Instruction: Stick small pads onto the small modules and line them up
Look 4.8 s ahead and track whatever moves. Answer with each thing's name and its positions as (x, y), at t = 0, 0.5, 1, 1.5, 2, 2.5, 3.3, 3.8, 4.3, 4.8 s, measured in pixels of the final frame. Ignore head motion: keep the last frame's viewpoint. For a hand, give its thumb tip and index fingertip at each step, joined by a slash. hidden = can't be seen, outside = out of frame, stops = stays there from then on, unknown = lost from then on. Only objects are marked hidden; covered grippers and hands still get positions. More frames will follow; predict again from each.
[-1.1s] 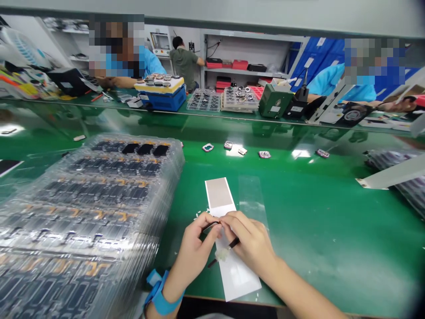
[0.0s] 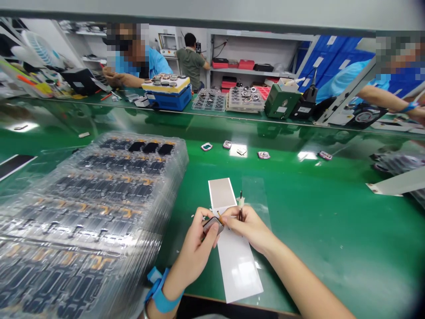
black tweezers with taped handle: (240, 207) (239, 211) (239, 214) (237, 217) (236, 215) (257, 190) (256, 194) (277, 194) (291, 237) (290, 235)
white backing sheet with grey pads: (233, 241) (233, 241) (233, 241) (233, 241) (233, 241) (233, 241) (237, 240) (237, 243) (233, 225) (233, 225)
small black module with flex cable: (212, 225) (213, 223) (211, 222) (211, 223) (211, 224) (222, 230) (236, 226) (234, 219) (239, 226) (238, 226)
small grey square pad: hidden hidden hidden hidden hidden hidden hidden (242, 199) (239, 225) (240, 225)
left hand: (218, 220)/(214, 226) (215, 221)/(215, 226) (216, 222)/(214, 226) (212, 217)/(212, 226) (219, 221)/(213, 225) (225, 232)/(227, 232) (235, 227)/(241, 221) (235, 220)/(239, 221) (235, 217)/(241, 225) (235, 217)/(241, 227)
right hand: (218, 218)/(222, 227) (216, 220)/(220, 227) (216, 219)/(221, 229) (216, 220)/(220, 228) (215, 219)/(219, 229) (248, 187)/(240, 199) (243, 193)/(246, 196) (262, 193)/(265, 195) (270, 227)/(274, 230) (268, 226)/(273, 230)

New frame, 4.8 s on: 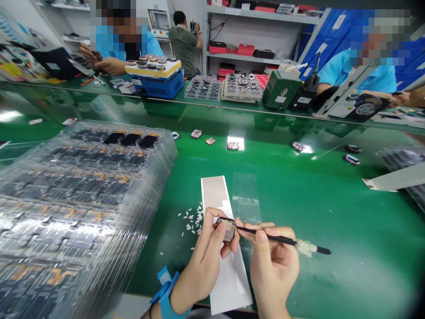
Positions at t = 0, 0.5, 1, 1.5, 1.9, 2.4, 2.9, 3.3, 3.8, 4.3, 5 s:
black tweezers with taped handle: (282, 239) (282, 240) (304, 245) (285, 265) (281, 271) (280, 269) (328, 278) (311, 275) (299, 262) (294, 259) (294, 262)
small black module with flex cable: (226, 229) (226, 229) (242, 237) (239, 256) (238, 257) (239, 257) (240, 244) (234, 234) (232, 229) stops
left hand: (222, 218)/(229, 229) (225, 220)/(228, 230) (243, 235)/(239, 244) (237, 252)/(233, 261) (239, 258)/(234, 266) (240, 258)/(236, 266) (243, 244)/(249, 240) (237, 235)/(247, 228) (234, 232)/(242, 206) (231, 231)/(240, 204) (230, 229)/(240, 203)
right hand: (259, 228)/(263, 233) (258, 229)/(262, 233) (275, 238)/(284, 237) (262, 260)/(260, 257) (256, 269)/(255, 266) (256, 267)/(254, 265) (287, 263)/(299, 268) (265, 251)/(280, 261) (258, 241)/(270, 248) (255, 240)/(265, 246) (255, 240)/(266, 247)

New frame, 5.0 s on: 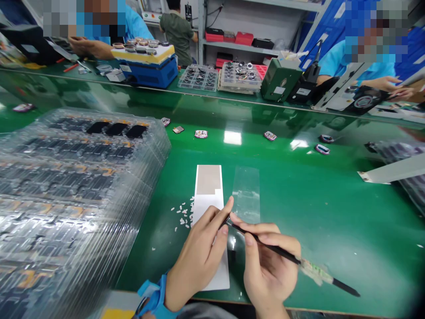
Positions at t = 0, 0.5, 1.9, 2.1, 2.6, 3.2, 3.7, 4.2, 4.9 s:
black tweezers with taped handle: (291, 257) (291, 257) (293, 252) (253, 224) (244, 130) (260, 166) (274, 227) (220, 280) (208, 212)
small black module with flex cable: (226, 222) (225, 221) (225, 221) (209, 229) (238, 136) (231, 140) stops
small black module with flex cable: (98, 128) (98, 128) (98, 128) (98, 128) (98, 128) (97, 128) (133, 204) (195, 233) (219, 259)
left hand: (225, 223)/(236, 197) (225, 225)/(236, 198) (224, 223)/(235, 201) (211, 220)/(222, 201) (65, 284)/(121, 230) (109, 123)/(98, 125) (136, 206)/(142, 208) (203, 231)/(208, 236) (221, 258)/(226, 268)
right hand: (251, 235)/(262, 242) (250, 235)/(261, 242) (258, 233)/(260, 236) (237, 227)/(228, 226) (234, 136)/(238, 135) (248, 169)/(256, 177) (252, 223)/(257, 231) (214, 236)/(207, 234) (207, 214)/(201, 215)

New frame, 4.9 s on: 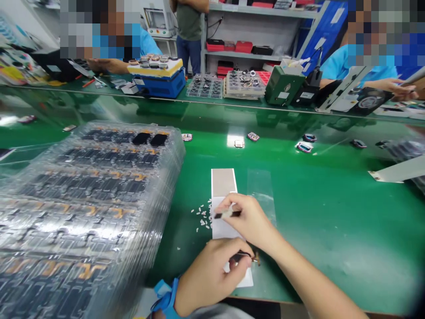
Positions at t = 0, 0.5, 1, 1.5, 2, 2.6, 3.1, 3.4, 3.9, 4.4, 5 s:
black tweezers with taped handle: (228, 214) (249, 211) (247, 213) (247, 223) (245, 222) (260, 189) (254, 186) (252, 185) (303, 211) (289, 226) (289, 227)
white backing sheet with grey pads: (228, 228) (228, 228) (228, 228) (228, 228) (228, 228) (228, 228) (234, 226) (234, 226) (238, 227) stops
small black module with flex cable: (242, 257) (217, 232) (215, 228) (215, 227) (216, 227) (226, 225) (233, 218) (233, 216) (228, 216) (234, 222) (234, 222)
small grey square pad: hidden hidden hidden hidden hidden hidden hidden hidden (247, 209) (238, 219) (237, 221)
left hand: (245, 256)/(251, 266) (222, 227)/(220, 231) (218, 224)/(217, 226) (216, 225)/(217, 227) (221, 225)/(218, 226) (228, 227)/(232, 225) (233, 219)/(238, 212) (232, 219)/(238, 216) (231, 207)/(228, 213) (233, 212)/(232, 214) (231, 212)/(234, 217)
right hand: (226, 215)/(222, 216) (220, 218)/(225, 224) (220, 222)/(225, 232) (222, 224)/(223, 230) (223, 224)/(225, 229) (248, 186)/(245, 195) (236, 185)/(240, 188) (236, 185)/(240, 188) (275, 204)/(282, 203) (264, 220)/(270, 220) (262, 221)/(268, 223)

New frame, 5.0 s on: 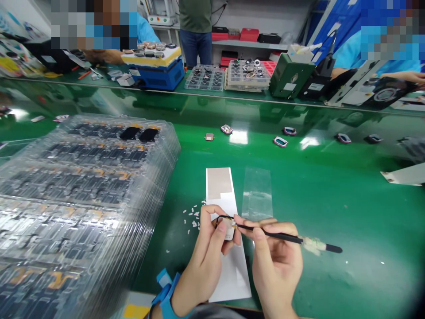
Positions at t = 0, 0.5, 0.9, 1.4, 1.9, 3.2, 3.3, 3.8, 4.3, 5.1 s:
black tweezers with taped handle: (287, 237) (287, 236) (287, 228) (306, 257) (306, 262) (328, 286) (323, 282) (329, 297) (313, 274) (313, 276)
small black module with flex cable: (226, 227) (226, 227) (223, 227) (246, 243) (254, 250) (239, 239) (239, 240) (240, 234) (241, 232) (241, 229)
left hand: (223, 216)/(226, 221) (223, 217)/(226, 220) (226, 216)/(222, 221) (247, 242)/(248, 250) (255, 249)/(256, 254) (249, 243)/(256, 243) (247, 241)/(258, 239) (241, 234)/(254, 212) (242, 237)/(249, 206) (238, 234)/(248, 206)
right hand: (257, 228)/(263, 231) (257, 228)/(264, 230) (267, 222)/(271, 224) (275, 253)/(274, 250) (274, 253)/(269, 249) (277, 259)/(292, 267) (276, 256)/(290, 265) (273, 257)/(286, 268) (268, 248)/(280, 256) (267, 248)/(278, 256)

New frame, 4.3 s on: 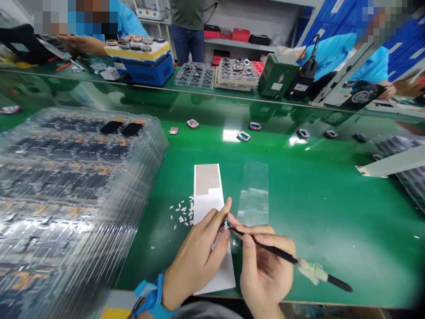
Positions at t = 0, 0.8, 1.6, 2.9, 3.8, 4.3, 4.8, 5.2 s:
black tweezers with taped handle: (287, 256) (287, 258) (286, 257) (255, 128) (269, 164) (233, 290) (205, 270) (200, 210)
small black module with flex cable: (224, 222) (224, 221) (223, 225) (247, 135) (232, 136) stops
small black module with flex cable: (111, 128) (111, 128) (111, 128) (111, 128) (105, 124) (186, 262) (189, 236) (197, 247)
right hand: (249, 237)/(258, 242) (249, 237)/(257, 242) (249, 237)/(255, 243) (245, 131)/(249, 130) (259, 165)/(265, 172) (212, 257)/(212, 256) (205, 234)/(195, 232) (199, 212)/(194, 215)

